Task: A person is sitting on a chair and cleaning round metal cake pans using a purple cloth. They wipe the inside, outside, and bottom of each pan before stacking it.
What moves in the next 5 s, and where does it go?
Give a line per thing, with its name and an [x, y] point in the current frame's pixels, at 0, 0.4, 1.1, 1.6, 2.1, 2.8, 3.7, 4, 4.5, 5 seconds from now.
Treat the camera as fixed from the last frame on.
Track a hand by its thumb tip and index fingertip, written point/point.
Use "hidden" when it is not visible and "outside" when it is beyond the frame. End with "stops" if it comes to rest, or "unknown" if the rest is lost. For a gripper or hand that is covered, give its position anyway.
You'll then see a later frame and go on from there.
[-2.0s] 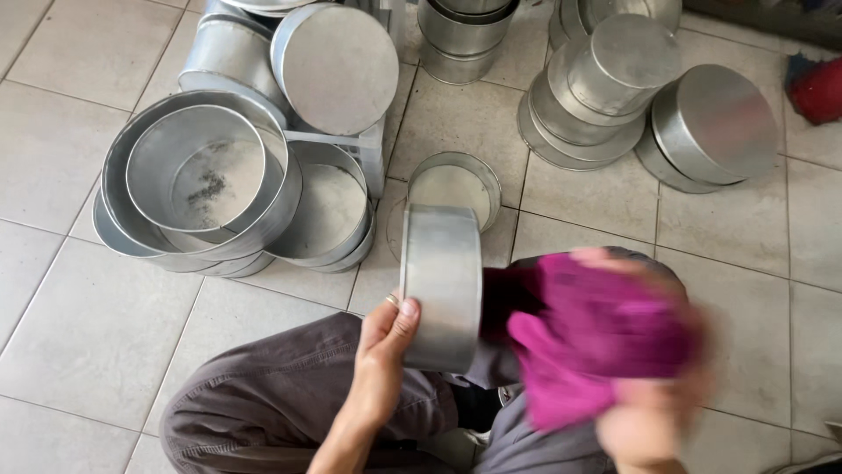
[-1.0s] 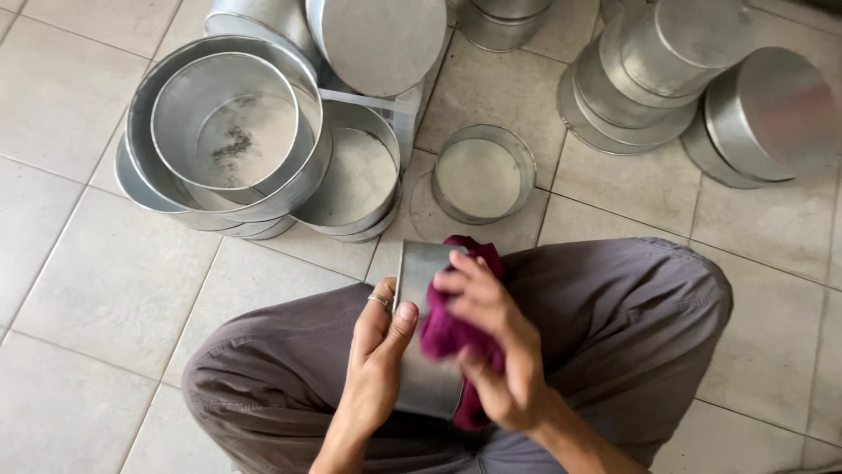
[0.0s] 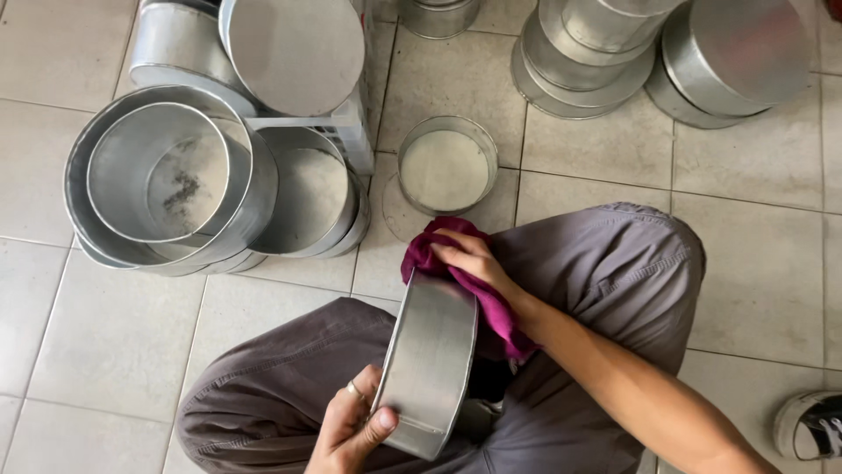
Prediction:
purple cloth: [454, 263] [430, 294] [454, 255] [447, 261] [437, 297] [449, 250] [424, 261] [437, 260] [413, 270] [402, 282]
large round metal cake pan: [428, 362] [381, 312] [434, 327] [445, 349] [401, 333] [360, 337] [381, 350] [357, 342] [372, 361] [374, 347]
left hand: [394, 416]/[391, 420] [393, 367]/[397, 363] [390, 375]/[383, 346] [403, 384]/[393, 349] [395, 361]/[409, 360] [276, 392]/[296, 391] [322, 392]/[336, 388] [288, 417]/[297, 406] [319, 433]/[310, 412] [350, 416]/[362, 440]
right hand: [433, 252]/[429, 264] [430, 414]/[399, 364] [461, 240]/[443, 233] [460, 243]/[451, 248] [434, 380]/[423, 342] [461, 216]/[445, 212] [383, 356]/[353, 319] [416, 323]/[398, 298] [383, 324]/[370, 286] [366, 410]/[349, 384]

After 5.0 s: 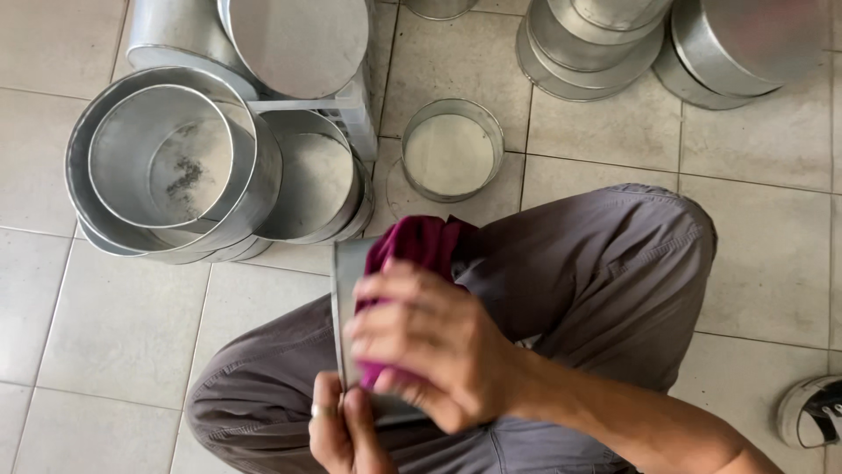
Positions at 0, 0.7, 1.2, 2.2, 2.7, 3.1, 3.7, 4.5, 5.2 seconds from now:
purple cloth: [410, 263] [490, 309] [476, 299] [397, 317] [449, 302] [451, 256] [493, 282] [500, 275] [475, 252]
large round metal cake pan: [382, 332] [369, 332] [410, 351] [400, 314] [393, 319] [389, 328] [396, 319] [415, 311] [404, 337]
left hand: [359, 400]/[371, 423] [289, 360]/[303, 329] [383, 294]/[368, 339] [353, 327]/[356, 265] [349, 310]/[354, 267] [377, 337]/[359, 293] [405, 339]/[388, 293] [421, 323]/[403, 279] [380, 335]/[355, 291]
right hand: [378, 391]/[359, 367] [468, 287]/[452, 263] [469, 353]/[451, 336] [386, 345]/[381, 279] [371, 359]/[369, 337] [456, 285]/[448, 288] [459, 377]/[450, 359] [458, 346]/[443, 342] [435, 305]/[426, 301]

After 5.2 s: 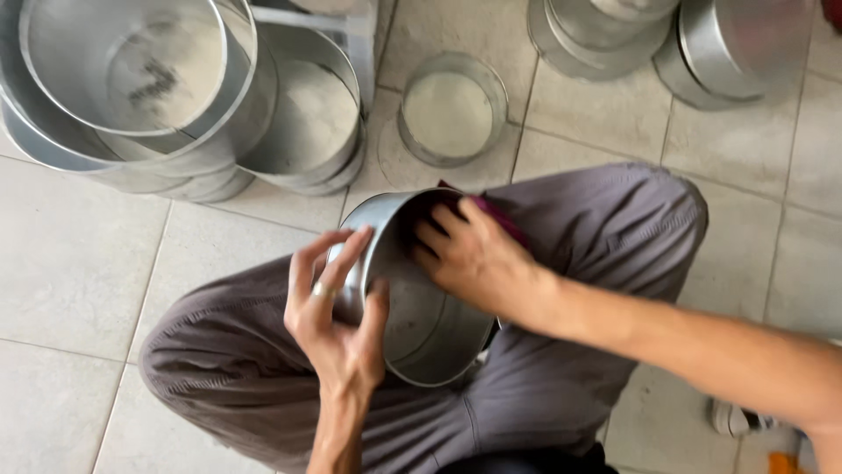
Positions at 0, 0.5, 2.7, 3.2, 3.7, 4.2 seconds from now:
purple cloth: [480, 213] [485, 299] [508, 117] [649, 211] [674, 259] [540, 322]
large round metal cake pan: [414, 287] [431, 253] [475, 164] [537, 176] [563, 215] [452, 267]
left hand: [386, 284]/[366, 233] [420, 288]/[403, 246] unknown
right hand: [432, 264]/[423, 260] [438, 372]/[423, 366] [549, 180]/[556, 160] [621, 230]/[591, 217] [623, 281]/[598, 254] [481, 380]/[491, 375]

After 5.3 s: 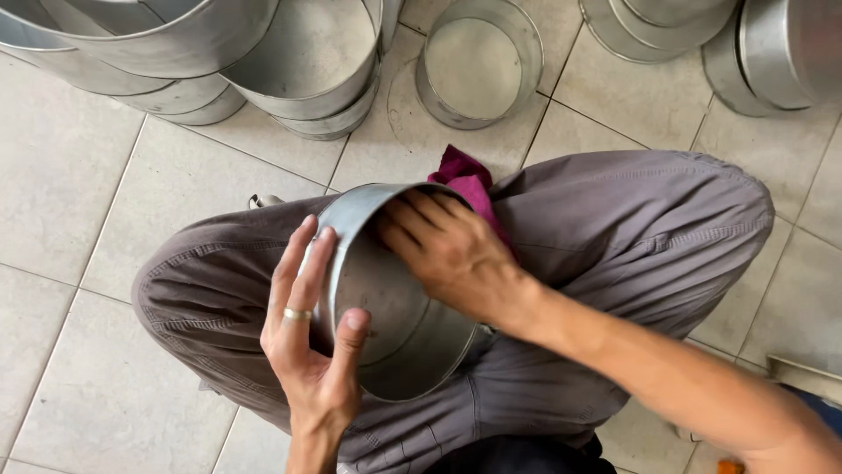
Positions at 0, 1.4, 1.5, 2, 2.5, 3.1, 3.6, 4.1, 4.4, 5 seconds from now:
purple cloth: [463, 187] [504, 176] [508, 161] [476, 254] [463, 212] [488, 192] [475, 257] [542, 144] [485, 272] [464, 290]
large round metal cake pan: [395, 290] [424, 291] [430, 285] [450, 247] [447, 255] [475, 249] [407, 242] [422, 266] [400, 223] [398, 246]
left hand: [358, 316]/[329, 243] [382, 294]/[382, 219] [406, 278]/[397, 206] [475, 229]/[444, 179] [471, 249]/[420, 175] [481, 267]/[474, 194] [356, 220]/[335, 174] [433, 316]/[387, 329] [376, 287]/[361, 228] [369, 259]/[367, 228]
right hand: [405, 240]/[382, 229] [459, 215]/[439, 224] [456, 213]/[437, 219] [419, 264]/[426, 264] [489, 194]/[471, 180] [453, 284]/[443, 269] [455, 388]/[420, 311] [537, 168]/[531, 135] [527, 391]/[449, 303] [529, 384]/[453, 283]

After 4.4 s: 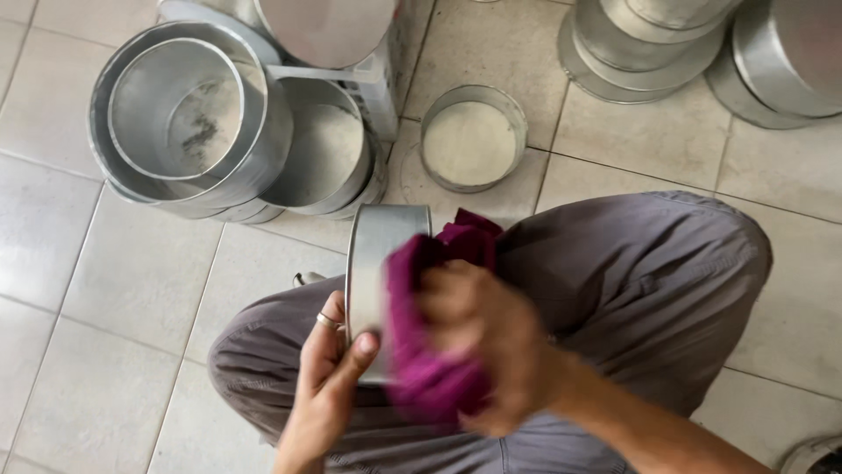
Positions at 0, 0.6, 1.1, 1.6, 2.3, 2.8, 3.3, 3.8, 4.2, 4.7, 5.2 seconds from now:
purple cloth: [434, 329] [406, 346] [393, 344] [479, 225] [463, 267] [451, 263] [317, 191] [296, 181] [310, 183] [308, 182] [309, 176]
large round metal cake pan: [392, 290] [403, 305] [377, 282] [386, 293] [269, 261] [138, 122] [172, 105] [162, 105] [175, 107] [170, 115] [165, 112]
left hand: [372, 345]/[363, 296] [373, 320]/[374, 294] [355, 356]/[331, 327] [303, 379]/[293, 346] [188, 367]/[177, 414] [100, 210]/[91, 224] [68, 176]/[118, 182] [2, 173]/[77, 127] [16, 173]/[68, 116] [16, 179]/[89, 138] [24, 183]/[90, 137]
right hand: [463, 430]/[412, 356] [450, 423]/[407, 341] [407, 448]/[372, 403] [490, 256]/[487, 279] [449, 234]/[431, 215] [452, 229]/[445, 242] [268, 146]/[264, 79] [253, 126]/[247, 51] [261, 129]/[256, 57] [257, 131]/[253, 55] [256, 129]/[250, 53]

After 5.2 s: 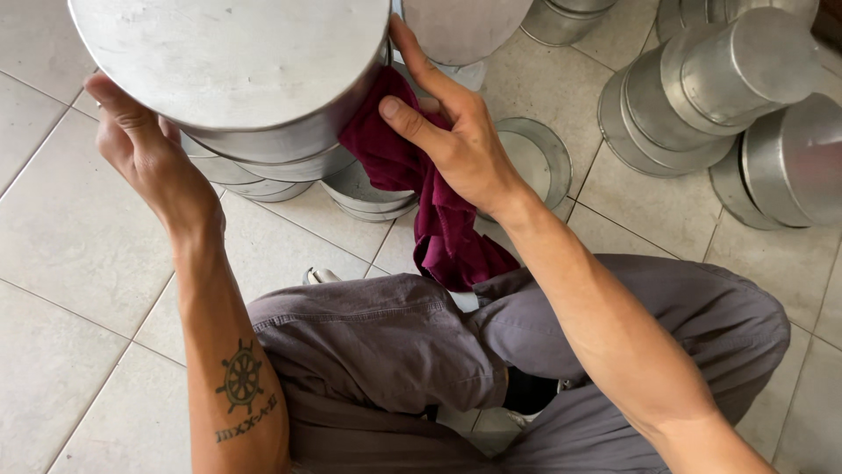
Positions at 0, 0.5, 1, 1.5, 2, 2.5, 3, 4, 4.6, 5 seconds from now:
purple cloth: [418, 178] [468, 247] [521, 284] outside [721, 188] [815, 222] [596, 298] [594, 271] [637, 235] [595, 203]
small round metal cake pan: [753, 66] [753, 66] [753, 66] [753, 66] [744, 94] [766, 134] [534, 218] [452, 264] stops
left hand: [96, 97]/[161, 60] [72, 149]/[73, 72] [516, 327]/[469, 276] [755, 222]/[705, 216] [738, 78]/[698, 53] [676, 122]/[691, 135] [523, 256]/[513, 221] [443, 256]/[440, 254] [442, 254]/[437, 254] [452, 259]/[445, 257]
right hand: [387, 113]/[398, 28] [456, 226]/[422, 214] [539, 292]/[510, 269] outside outside outside/[839, 182] [590, 322]/[550, 301] [624, 318]/[616, 266] [641, 238]/[641, 211] [601, 206]/[606, 165]

